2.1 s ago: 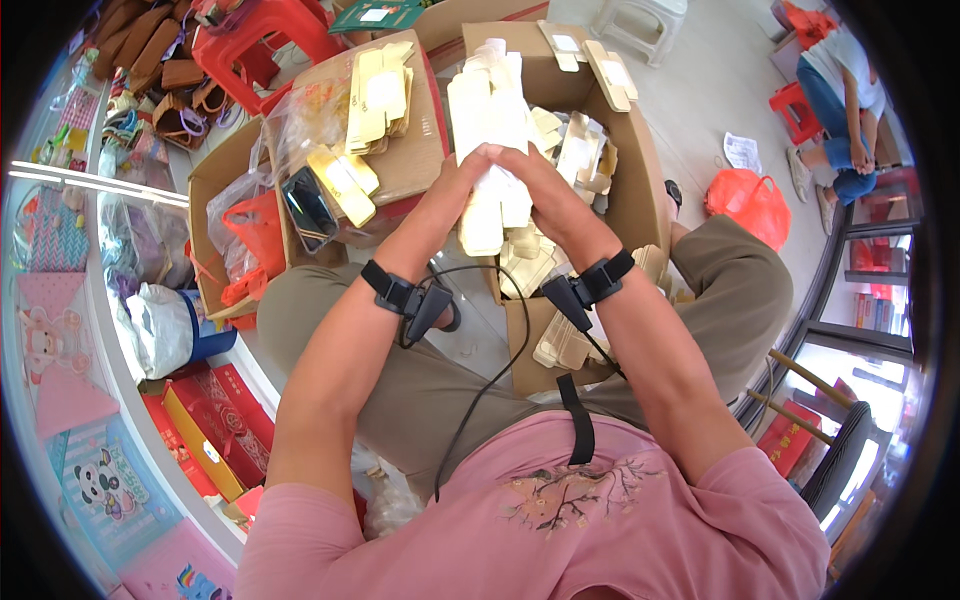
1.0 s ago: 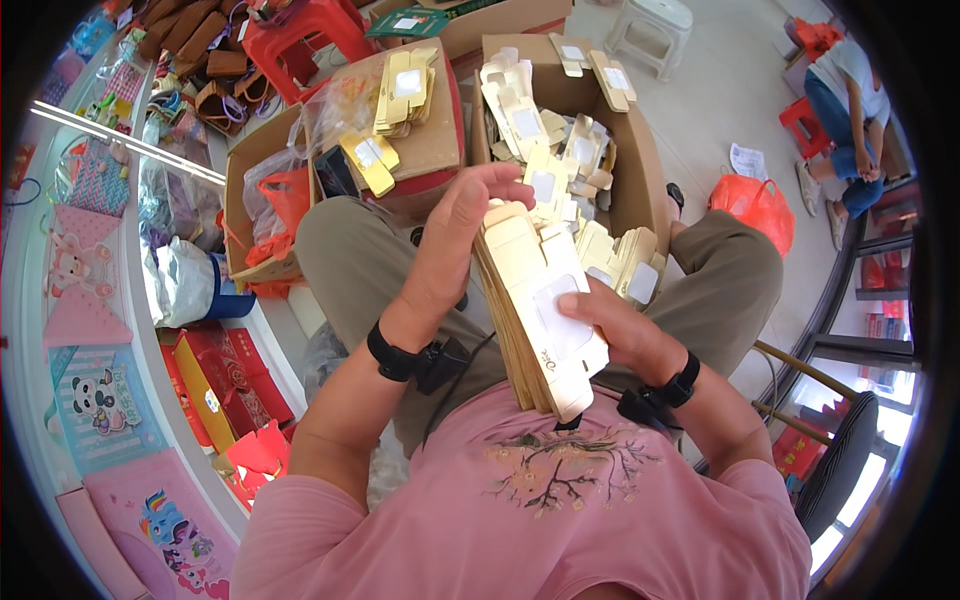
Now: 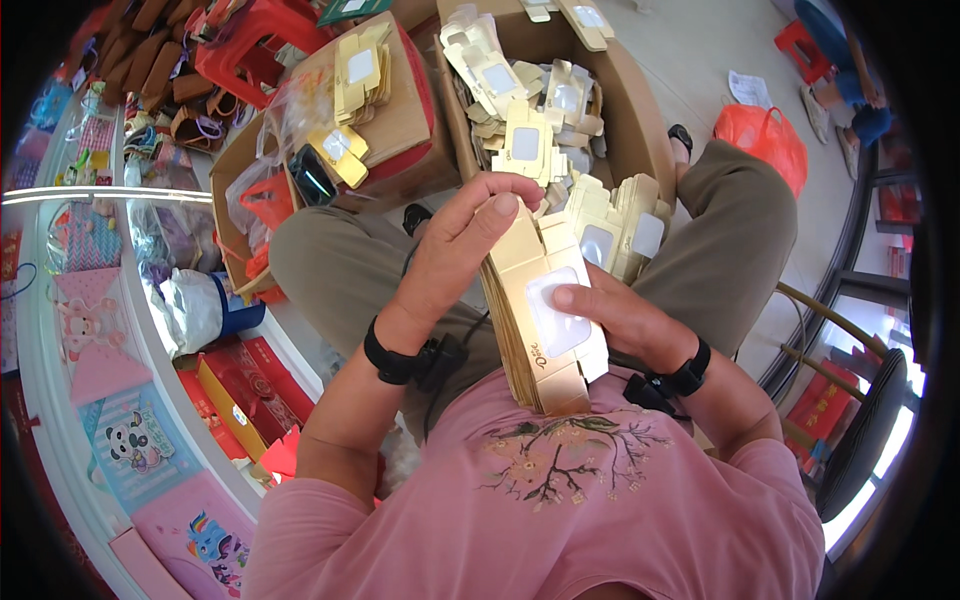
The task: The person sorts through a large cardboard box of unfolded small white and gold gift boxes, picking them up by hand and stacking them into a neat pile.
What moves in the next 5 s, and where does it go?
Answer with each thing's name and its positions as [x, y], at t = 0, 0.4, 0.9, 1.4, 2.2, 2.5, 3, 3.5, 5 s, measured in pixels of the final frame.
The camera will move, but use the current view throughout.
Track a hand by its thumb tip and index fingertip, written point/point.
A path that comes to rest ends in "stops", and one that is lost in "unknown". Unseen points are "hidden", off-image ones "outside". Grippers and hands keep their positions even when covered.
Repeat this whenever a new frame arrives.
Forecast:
stack of flat gold and white gift boxes: [542, 307] [551, 323] [526, 282] [527, 227] [545, 211] [542, 208] [516, 205] [495, 226] [540, 224]
left hand: [508, 199]/[529, 190] [530, 227]/[547, 223] [458, 179]/[490, 173] [497, 182]/[543, 186] [533, 175]/[555, 170] [530, 175]/[543, 170] [493, 171]/[521, 167] [458, 214]/[490, 200] [553, 246]/[478, 152]
right hand: [558, 291]/[523, 257] [562, 309]/[527, 263] [548, 266]/[519, 227] [536, 225]/[547, 171] [558, 214]/[552, 163] [555, 218]/[561, 165] [553, 217]/[561, 163] [569, 214]/[516, 190] [534, 281]/[522, 202]

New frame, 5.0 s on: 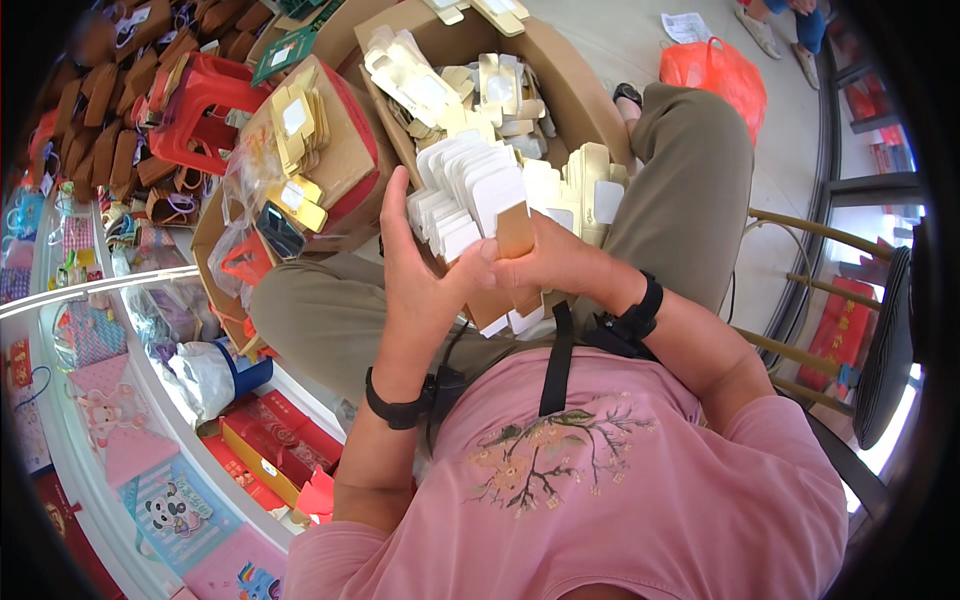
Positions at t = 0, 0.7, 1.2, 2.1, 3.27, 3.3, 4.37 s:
stack of flat gold and white gift boxes: [477, 225] [454, 193] [419, 198] [425, 189] [432, 198] stops
left hand: [491, 244]/[401, 172] [395, 177]/[440, 157] [370, 173]/[434, 142] [390, 201]/[430, 181] [391, 207]/[429, 186] [391, 207]/[429, 186] [380, 203]/[430, 181]
right hand: [481, 283]/[461, 207] [446, 219]/[474, 154] [451, 128]/[440, 138] [451, 122]/[454, 128] [457, 142]/[459, 123] [456, 142]/[459, 124] [444, 150]/[456, 120]

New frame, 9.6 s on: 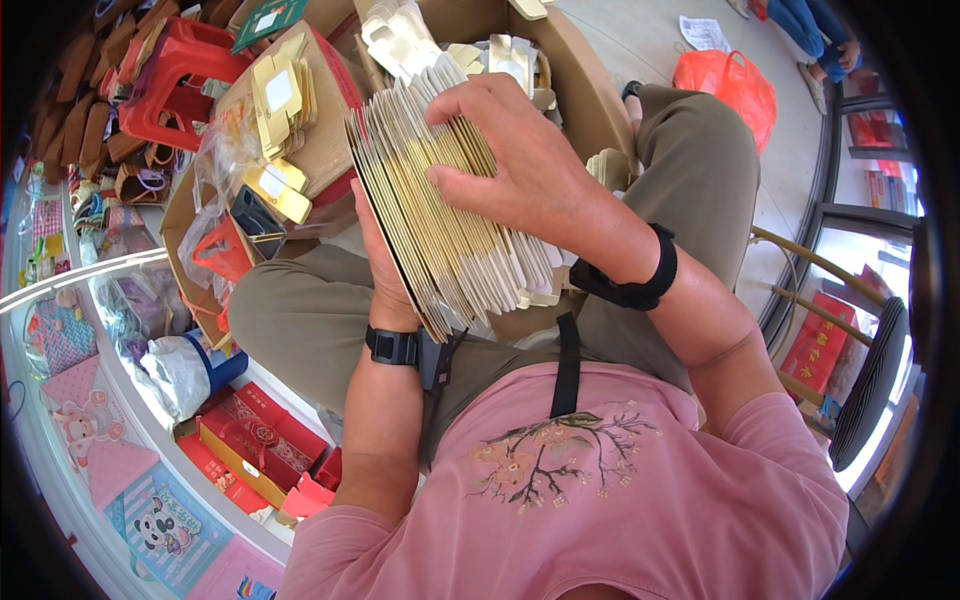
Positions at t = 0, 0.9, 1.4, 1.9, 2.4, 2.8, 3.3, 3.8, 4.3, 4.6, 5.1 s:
stack of flat gold and white gift boxes: [447, 202] [445, 207] [444, 209] [446, 208] [447, 211] [447, 211] [450, 210] [450, 210] [453, 213] [458, 202] [425, 202]
right hand: [449, 174]/[448, 120] [449, 177]/[424, 141] [447, 179]/[418, 144] [449, 176]/[413, 148] [448, 182]/[408, 161] [451, 184]/[409, 166] [452, 189]/[408, 166] [452, 194]/[404, 170] [447, 198]/[404, 169] [443, 182]/[415, 112] [332, 83]/[338, 61]

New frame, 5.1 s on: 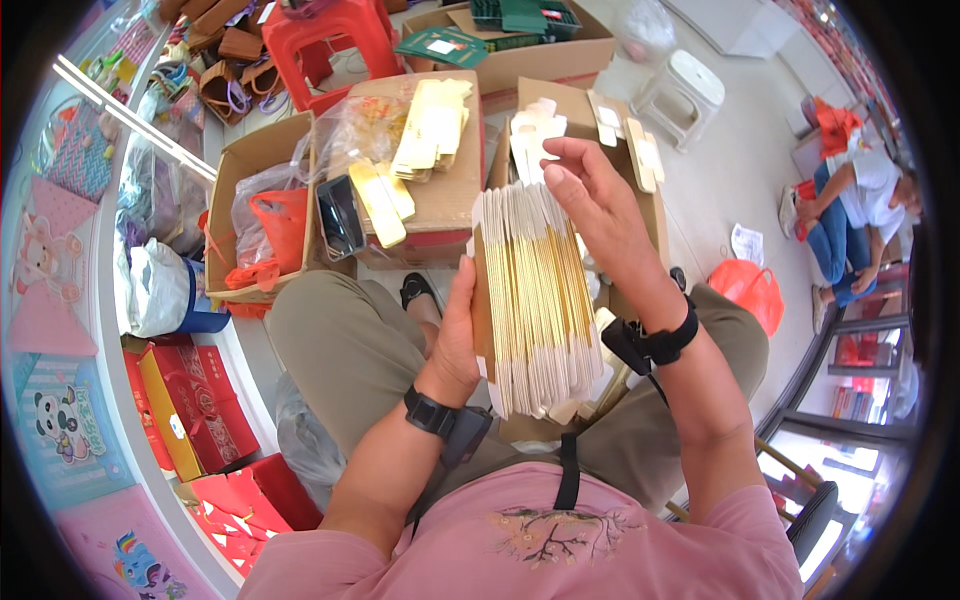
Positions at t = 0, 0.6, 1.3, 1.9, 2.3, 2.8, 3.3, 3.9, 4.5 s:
stack of flat gold and white gift boxes: [535, 300] [467, 273] [459, 272] [446, 269] [456, 270] [467, 265] [549, 315] [569, 331] [557, 354]
thin yellow rubber band: hidden hidden hidden hidden [375, 115] [398, 94] hidden hidden hidden
left hand: [465, 258]/[528, 251] [379, 267]/[442, 237] [370, 285]/[443, 264] [366, 293]/[424, 264] [366, 287]/[434, 264] [379, 267]/[448, 248] [504, 286]/[540, 275] [571, 313]/[574, 296] [575, 352]/[559, 293]
right hand: [553, 173]/[547, 152] [383, 151]/[371, 144] [385, 137]/[378, 134] [388, 128]/[382, 128] [382, 115]/[381, 109] [400, 74]/[405, 78] [617, 210]/[601, 193] [654, 287]/[625, 276] [608, 315]/[603, 275]

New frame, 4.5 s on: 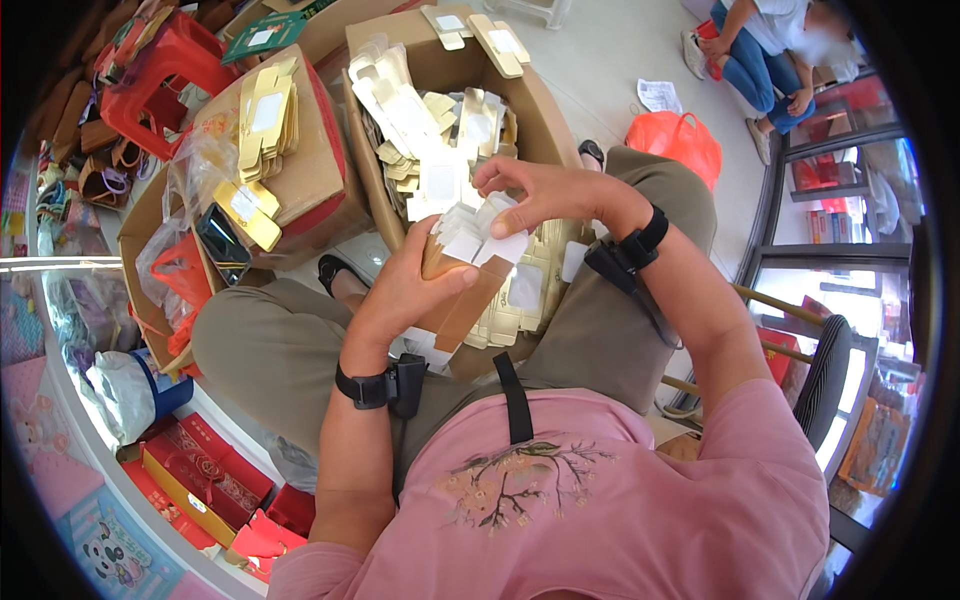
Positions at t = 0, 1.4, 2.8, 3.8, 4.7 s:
stack of flat gold and white gift boxes: [462, 282] [405, 217] [383, 222] [397, 223] [398, 224]
thin yellow rubber band: hidden [449, 236] [441, 291] [449, 272] [451, 267]
left hand: [475, 275]/[443, 220] [370, 194]/[392, 183] [321, 215]/[353, 187] [336, 210]/[364, 185] [344, 212]/[371, 197]
right hand: [493, 222]/[483, 182] [456, 243]/[463, 242] [464, 337]/[452, 300] [465, 288]/[459, 272] [458, 273]/[462, 270]

